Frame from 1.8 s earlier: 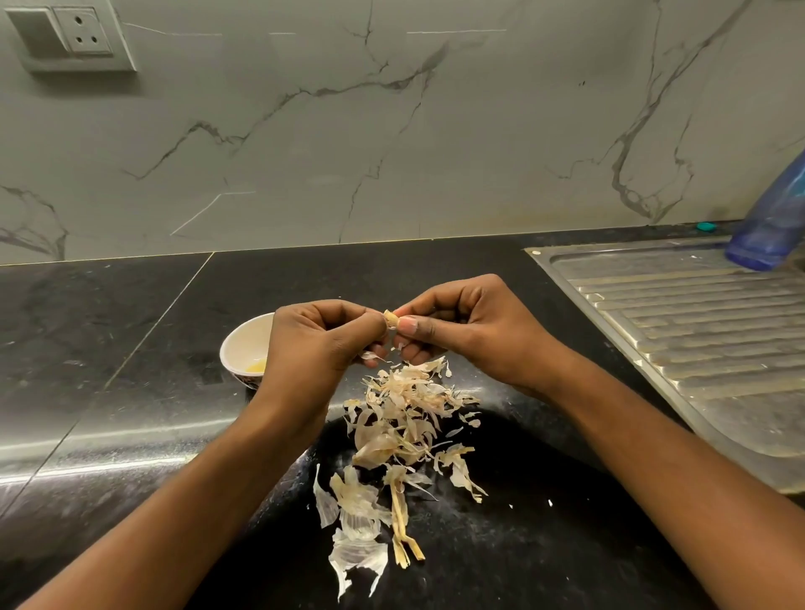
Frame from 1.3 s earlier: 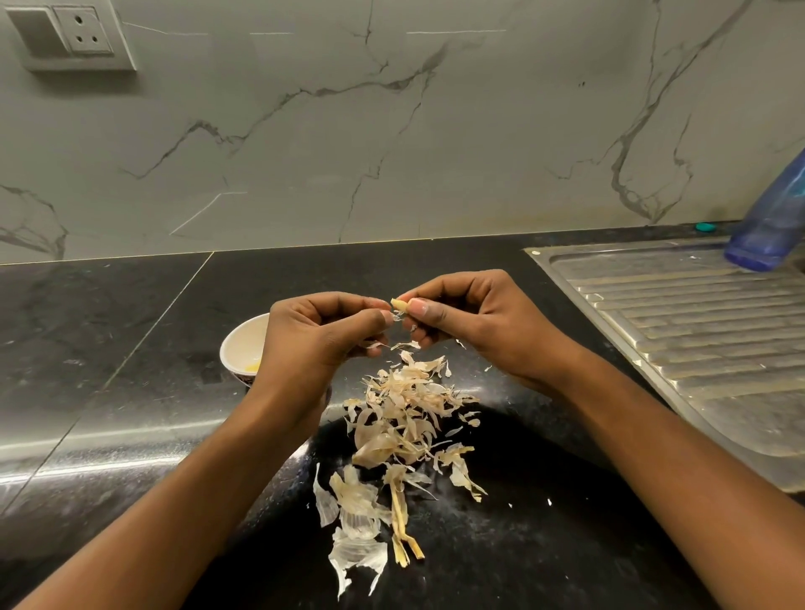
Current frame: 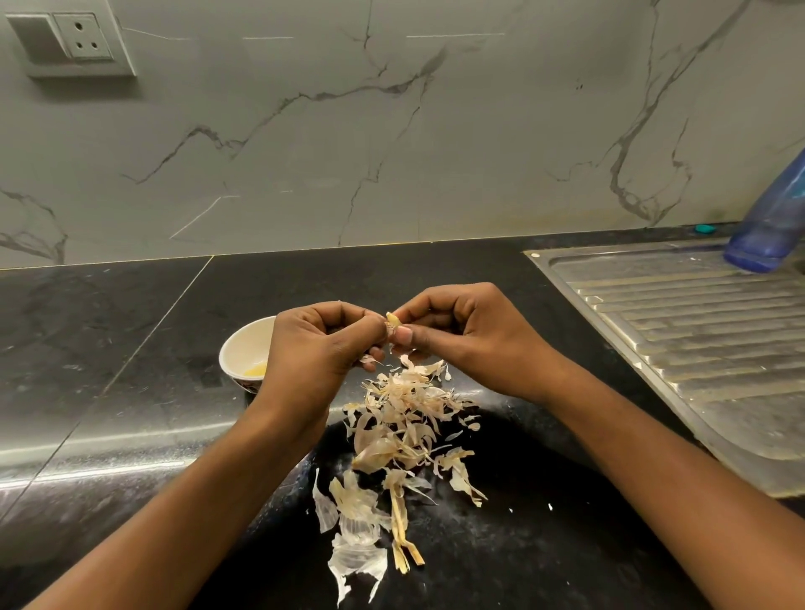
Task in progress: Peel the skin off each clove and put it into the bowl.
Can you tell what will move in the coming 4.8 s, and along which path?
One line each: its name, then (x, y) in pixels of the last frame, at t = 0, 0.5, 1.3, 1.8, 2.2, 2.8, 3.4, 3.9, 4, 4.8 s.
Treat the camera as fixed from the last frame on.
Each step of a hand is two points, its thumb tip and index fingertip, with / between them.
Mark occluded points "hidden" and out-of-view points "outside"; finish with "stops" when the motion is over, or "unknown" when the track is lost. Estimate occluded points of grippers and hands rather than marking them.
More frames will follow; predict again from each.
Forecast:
small garlic clove: (392, 322) (417, 289) (405, 310) (403, 323) (395, 326) (403, 329) (414, 316) (411, 316) (411, 313) (417, 301)
left hand: (381, 327)/(385, 330) (377, 330)/(387, 333) (377, 326)/(393, 324) (406, 338)/(402, 339) (389, 333)/(395, 339) (394, 338)/(399, 341) (389, 322)/(401, 330) (397, 334)/(407, 333) (394, 332)/(406, 334) (379, 323)/(391, 327)
right hand: (407, 336)/(397, 321) (426, 303)/(413, 297) (423, 323)/(407, 308) (422, 335)/(407, 317) (413, 335)/(397, 321) (415, 325)/(401, 318) (427, 316)/(418, 305) (426, 318)/(415, 303) (425, 317)/(411, 295) (436, 292)/(421, 297)

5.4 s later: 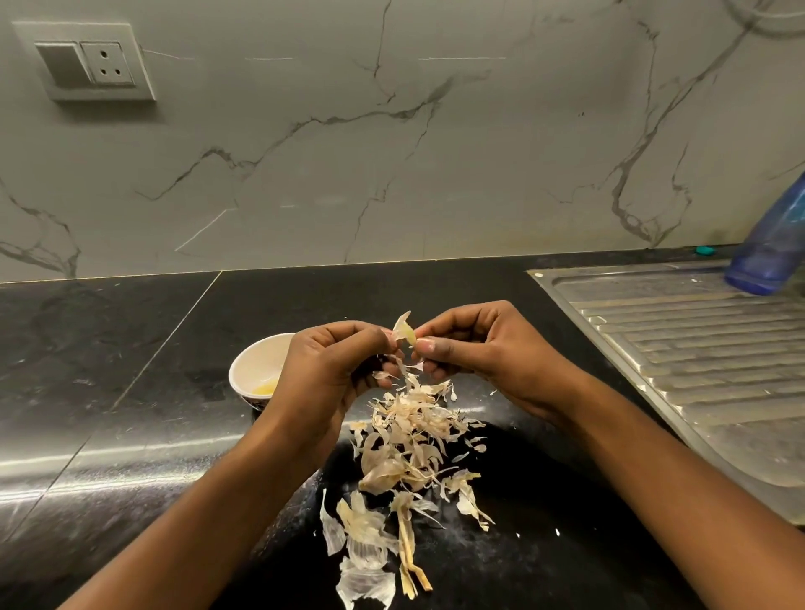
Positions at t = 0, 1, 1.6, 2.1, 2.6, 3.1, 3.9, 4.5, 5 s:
small garlic clove: (409, 336) (438, 281) hidden hidden hidden hidden hidden hidden hidden
slender garlic clove: hidden (455, 354) (455, 354) (455, 354) (448, 351) (412, 355) (408, 357) (410, 348) (424, 340)
left hand: (385, 343)/(400, 348) (415, 371)/(423, 372) (428, 391)/(422, 408) (409, 368)/(403, 405) (428, 370)/(423, 379) (418, 363)/(414, 363) (401, 361)/(408, 366) (397, 355)/(405, 360) (384, 349)/(391, 356)
right hand: (430, 347)/(416, 338) (439, 295)/(429, 285) (308, 311)/(304, 309) (463, 341)/(463, 340) (449, 352)/(454, 351) (428, 360)/(421, 351) (427, 370)/(411, 351) (426, 365)/(410, 341) (439, 345)/(424, 340)

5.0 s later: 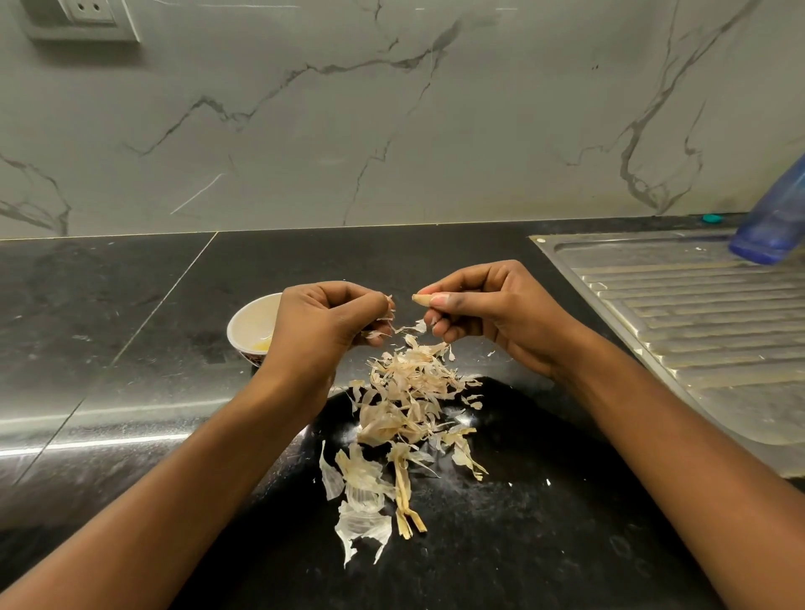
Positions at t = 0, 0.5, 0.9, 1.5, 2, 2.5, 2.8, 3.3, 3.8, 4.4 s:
slender garlic clove: (424, 299) (411, 309) (412, 319) (405, 318) (414, 302) (415, 303) (410, 306) (407, 306) (430, 266) (424, 282)
left hand: (383, 307)/(390, 314) (398, 313)/(401, 314) (398, 324)/(406, 329) (393, 318)/(405, 329) (390, 309)/(404, 319) (402, 311)/(410, 311) (400, 311)/(405, 312) (395, 307)/(404, 308) (395, 306)/(403, 304) (394, 295)/(405, 309)
right hand: (439, 304)/(423, 299) (432, 316)/(420, 304) (429, 326)/(418, 313) (422, 322)/(413, 304) (433, 313)/(421, 289) (429, 315)/(421, 292) (427, 318)/(418, 298) (425, 318)/(413, 300) (447, 281)/(432, 267) (437, 296)/(420, 283)

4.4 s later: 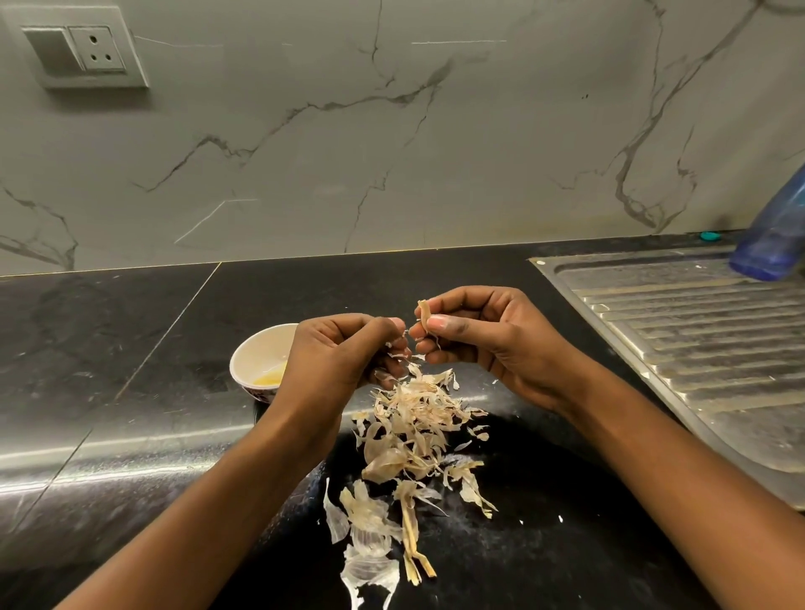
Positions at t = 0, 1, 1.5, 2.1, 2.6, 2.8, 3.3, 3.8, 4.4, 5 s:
slender garlic clove: (425, 313) (413, 330) (413, 336) (416, 335) (412, 328) (412, 327) (403, 322) (396, 321) (406, 329) (410, 326)
left hand: (396, 327)/(407, 341) (412, 349)/(409, 326) (414, 350)/(415, 335) (414, 348)/(414, 333) (412, 346)/(411, 324) (411, 348)/(411, 326) (390, 332)/(400, 320) (384, 329)/(393, 317) (392, 337)/(407, 329) (394, 336)/(413, 329)
right hand: (439, 327)/(422, 314) (431, 333)/(419, 325) (426, 339)/(419, 331) (428, 335)/(421, 329) (427, 329)/(419, 323) (428, 328)/(424, 322) (433, 323)/(429, 320) (431, 323)/(427, 316) (428, 338)/(424, 340) (435, 335)/(430, 334)

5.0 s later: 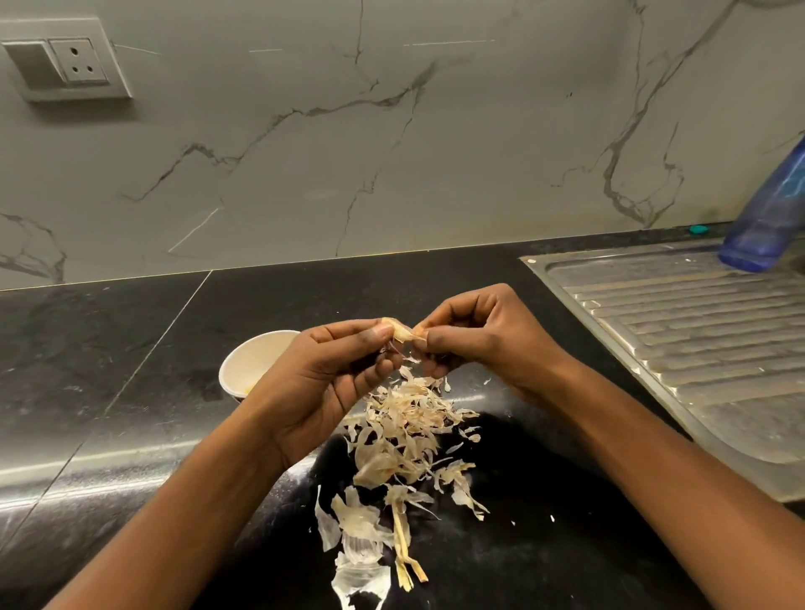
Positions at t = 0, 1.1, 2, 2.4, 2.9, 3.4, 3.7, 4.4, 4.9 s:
slender garlic clove: (398, 330) (405, 343) (400, 336) (401, 352) (386, 335) (396, 338) (396, 330) (399, 336) (389, 339)
left hand: (381, 341)/(400, 333) (396, 358)/(404, 339) (391, 355)/(399, 329) (396, 356)/(401, 341) (370, 334)/(379, 316) (382, 338)/(385, 321) (376, 332)/(386, 315) (398, 355)/(394, 321) (397, 360)/(383, 296)
right hand: (423, 338)/(418, 338) (417, 347)/(413, 344) (422, 337)/(416, 338) (413, 353)/(411, 351) (423, 347)/(422, 341) (413, 350)/(409, 344) (416, 336)/(407, 334) (418, 343)/(412, 340) (430, 344)/(440, 348)

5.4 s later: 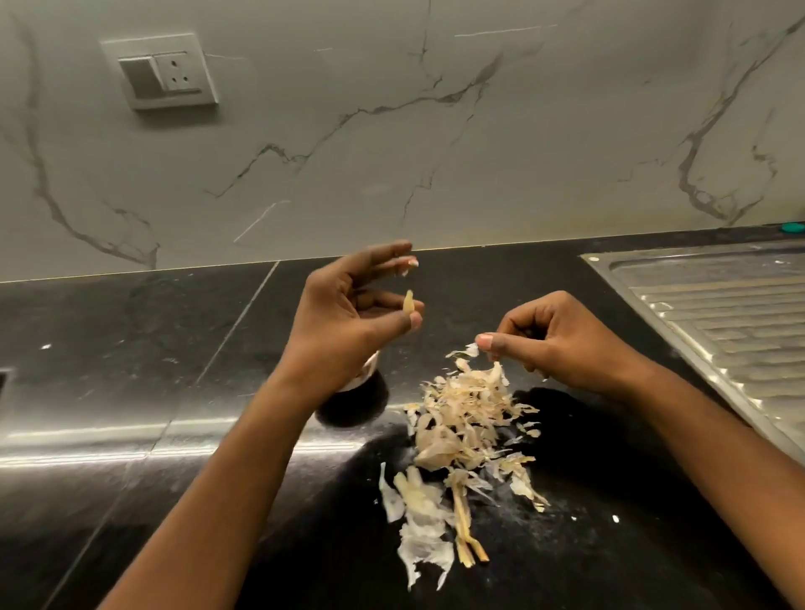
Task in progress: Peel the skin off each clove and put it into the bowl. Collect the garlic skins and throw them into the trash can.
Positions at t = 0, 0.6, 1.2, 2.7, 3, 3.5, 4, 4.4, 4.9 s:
pile of papery garlic skins: (460, 447) (460, 447) (460, 447) (452, 454) (471, 429) (674, 267) outside hidden outside
left hand: (416, 319)/(403, 247) (328, 290)/(338, 281) (368, 407)/(382, 402) (444, 462)/(436, 470) (474, 437)/(476, 429) (684, 268)/(683, 255) outside unknown
right hand: (480, 338)/(496, 360) (471, 349)/(485, 365) (486, 344)/(448, 339) (453, 464)/(449, 441) (471, 451)/(467, 426) (677, 293)/(669, 274) outside unknown

